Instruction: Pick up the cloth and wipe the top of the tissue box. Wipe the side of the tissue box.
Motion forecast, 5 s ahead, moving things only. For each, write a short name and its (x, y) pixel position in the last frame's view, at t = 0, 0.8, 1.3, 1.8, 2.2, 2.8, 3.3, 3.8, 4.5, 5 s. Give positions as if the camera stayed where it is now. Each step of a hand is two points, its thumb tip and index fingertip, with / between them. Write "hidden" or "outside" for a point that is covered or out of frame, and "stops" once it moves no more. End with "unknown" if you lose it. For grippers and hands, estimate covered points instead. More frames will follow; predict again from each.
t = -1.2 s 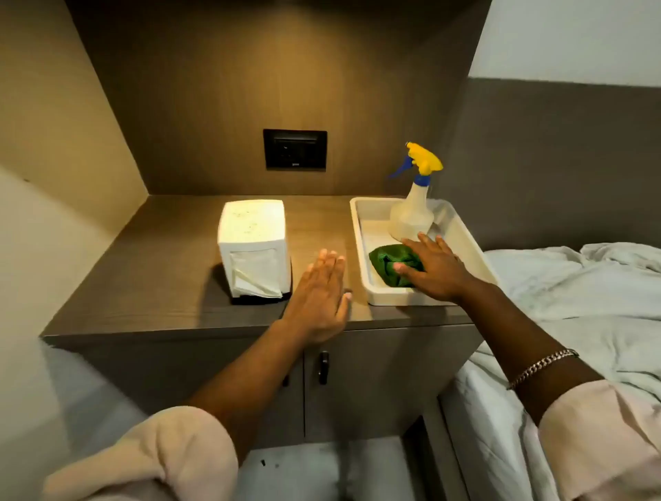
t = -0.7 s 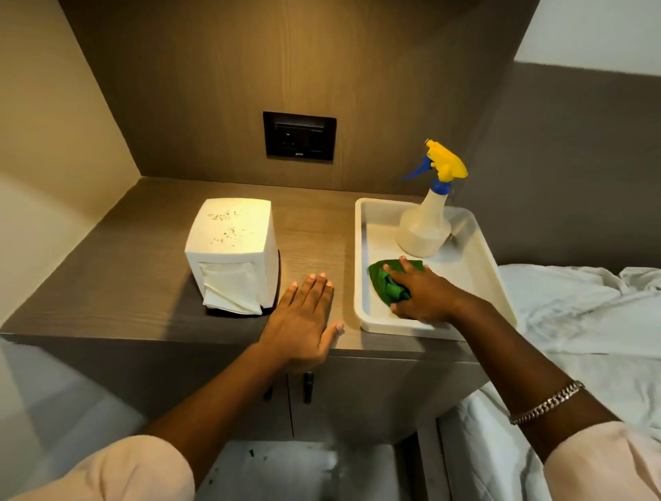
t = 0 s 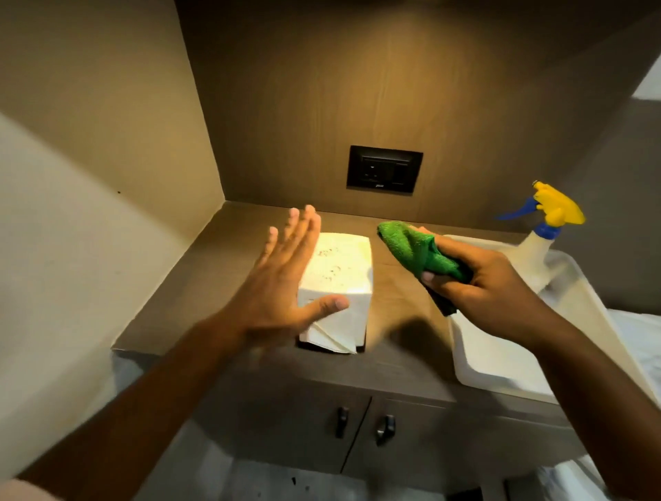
green cloth: (421, 258) (339, 250) (339, 250) (354, 231) (435, 302) (390, 330) (382, 277) (381, 254) (389, 365) (394, 289)
white tissue box: (337, 289) (330, 287) (326, 288) (333, 288) (329, 285) (345, 298) (337, 290) (337, 288) (331, 286) (326, 279)
left hand: (349, 299)/(320, 212) (308, 298)/(323, 222) (309, 298)/(323, 224) (311, 301)/(325, 221) (290, 290)/(331, 226) (369, 251)/(370, 225) (363, 246)/(371, 225) (354, 244)/(367, 224) (363, 236)/(365, 219) (298, 200)/(317, 227)
right hand: (423, 277)/(412, 236) (336, 268)/(332, 233) (323, 271)/(331, 234) (346, 238)/(356, 218) (436, 282)/(434, 280) (397, 322)/(397, 317) (384, 276)/(394, 260) (381, 251)/(385, 243) (412, 353)/(395, 328) (412, 283)/(387, 260)

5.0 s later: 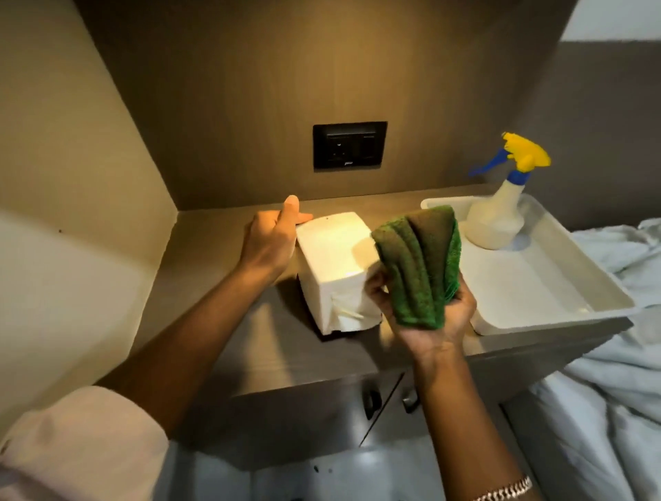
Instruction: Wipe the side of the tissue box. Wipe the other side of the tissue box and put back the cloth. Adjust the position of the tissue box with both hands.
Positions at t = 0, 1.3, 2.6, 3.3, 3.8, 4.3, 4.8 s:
green cloth: (419, 265) (378, 299) (363, 293) (471, 301) (503, 272) outside outside
white tissue box: (338, 272) (349, 272) (355, 266) (357, 265) (397, 256) (397, 256) (406, 269)
left hand: (294, 194)/(313, 220) (372, 232)/(390, 204) (372, 230)/(395, 206) (363, 220)/(374, 198) (374, 254)/(326, 214) (440, 296)/(398, 267) (442, 310)/(399, 284)
right hand: (437, 255)/(403, 239) (363, 298)/(407, 281) (336, 296)/(372, 286) (444, 320)/(464, 267) (470, 295)/(464, 259) (420, 135)/(365, 179) (446, 189)/(379, 228)

